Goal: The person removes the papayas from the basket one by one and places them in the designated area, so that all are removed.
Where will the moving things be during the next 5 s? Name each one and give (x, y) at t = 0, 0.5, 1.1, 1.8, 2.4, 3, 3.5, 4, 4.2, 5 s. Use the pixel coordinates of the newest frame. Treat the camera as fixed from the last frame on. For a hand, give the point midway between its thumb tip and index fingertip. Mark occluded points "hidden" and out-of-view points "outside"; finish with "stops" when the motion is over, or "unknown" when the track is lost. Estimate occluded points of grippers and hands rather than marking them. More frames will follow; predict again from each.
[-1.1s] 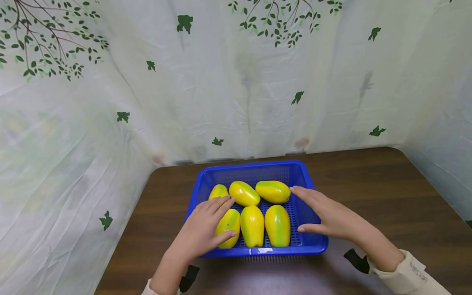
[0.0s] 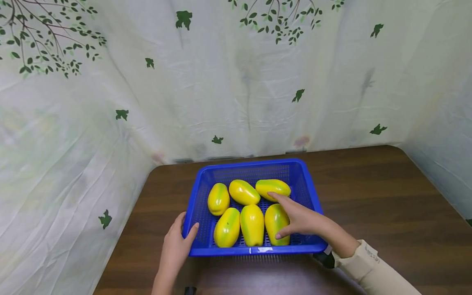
yellow-green papaya: (277, 225) (277, 224) (277, 224) (279, 214) (296, 203) (327, 186) (331, 185) (327, 190) stops
right hand: (264, 213) (264, 218) (265, 220) (269, 211) (290, 202) (323, 184) (326, 182) (320, 185) (319, 186) (322, 184)

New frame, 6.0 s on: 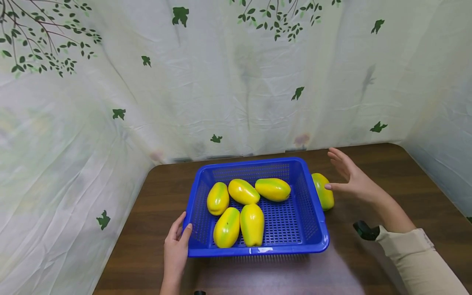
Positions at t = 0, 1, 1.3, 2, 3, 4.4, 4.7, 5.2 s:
yellow-green papaya: (273, 189) (273, 189) (273, 189) (273, 189) (271, 191) (268, 175) (269, 169) (276, 163)
right hand: (321, 166) (271, 166) (265, 170) (261, 178) (264, 189) (266, 174) (267, 170) (275, 165)

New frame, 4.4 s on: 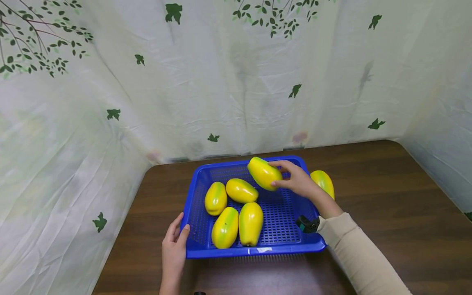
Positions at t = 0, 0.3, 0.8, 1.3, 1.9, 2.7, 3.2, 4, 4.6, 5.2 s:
yellow-green papaya: (265, 174) (266, 168) (274, 162) (288, 158) (311, 160) (343, 179) (346, 189) (345, 188) stops
right hand: (263, 174) (265, 170) (273, 164) (288, 162) (313, 163) (341, 180) (346, 188) (344, 185) (345, 177) (335, 168)

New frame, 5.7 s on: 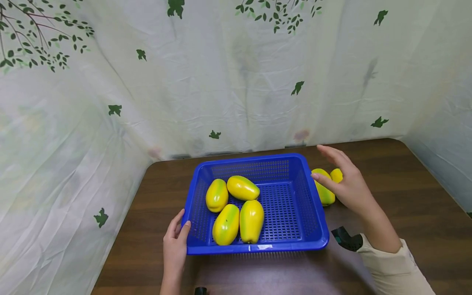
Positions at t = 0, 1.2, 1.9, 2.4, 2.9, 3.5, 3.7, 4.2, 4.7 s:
yellow-green papaya: (251, 221) (251, 221) (251, 221) (251, 221) (253, 223) (252, 219) (253, 214) (253, 204) (254, 188)
right hand: (309, 162) (251, 178) (246, 197) (245, 206) (247, 210) (248, 208) (249, 205) (251, 195) (256, 181)

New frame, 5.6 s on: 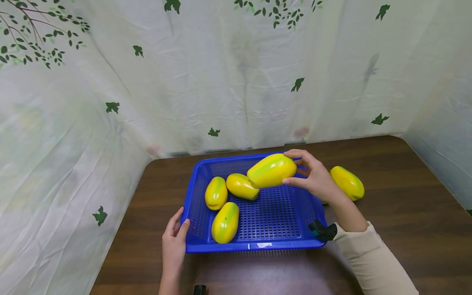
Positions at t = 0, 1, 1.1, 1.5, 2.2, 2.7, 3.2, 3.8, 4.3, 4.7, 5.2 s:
yellow-green papaya: (272, 170) (314, 157) (318, 157) (341, 158) (369, 170) (374, 179) (372, 182) stops
right hand: (278, 167) (322, 158) (326, 158) (350, 161) (376, 173) (379, 181) (377, 183) (377, 178) (374, 163) (359, 152) (324, 145)

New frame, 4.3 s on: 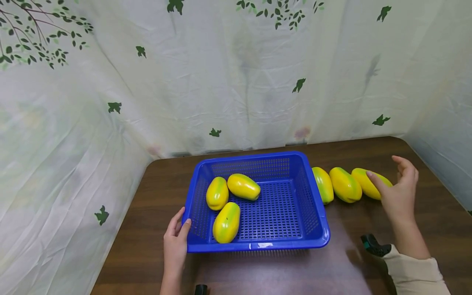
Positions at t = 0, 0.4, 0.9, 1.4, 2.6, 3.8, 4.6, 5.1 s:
yellow-green papaya: (243, 187) (243, 187) (243, 187) (243, 187) (243, 187) (243, 186) (240, 179) (238, 173)
right hand: (375, 163) (360, 152) (325, 146) (288, 147) (235, 162) (235, 183) (234, 177) (232, 171)

